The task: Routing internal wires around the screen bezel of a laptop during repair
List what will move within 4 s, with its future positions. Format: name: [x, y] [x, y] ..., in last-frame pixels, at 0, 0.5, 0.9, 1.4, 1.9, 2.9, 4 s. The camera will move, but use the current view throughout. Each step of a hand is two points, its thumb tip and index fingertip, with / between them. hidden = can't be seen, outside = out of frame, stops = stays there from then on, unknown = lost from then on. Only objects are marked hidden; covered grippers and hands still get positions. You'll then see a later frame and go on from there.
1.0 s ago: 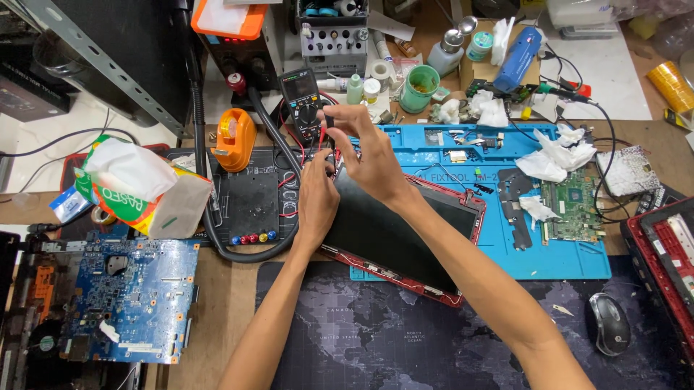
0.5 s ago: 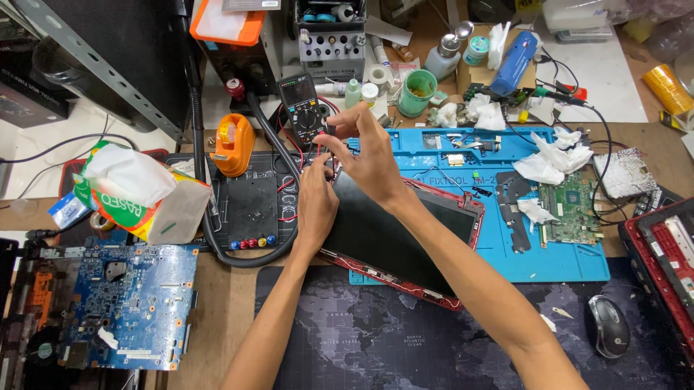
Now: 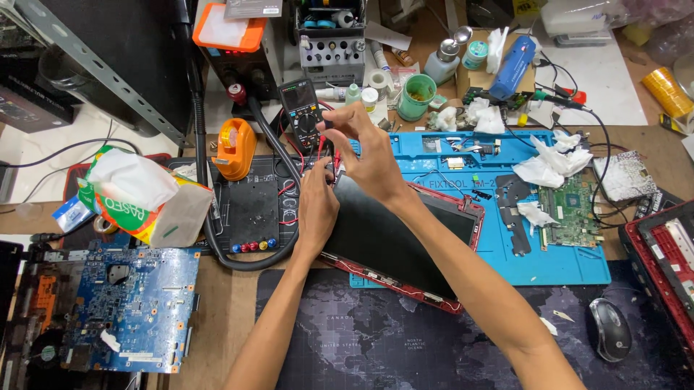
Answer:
small precision screwdriver: [331, 149] [329, 148] [328, 152] [329, 157] [333, 153] [316, 57] hidden
right hand: [325, 132]/[323, 117] [323, 134]/[324, 117] [315, 139]/[316, 129] [319, 143]/[323, 127] [330, 143]/[333, 123] [318, 67]/[320, 71] [342, 163]/[337, 131]

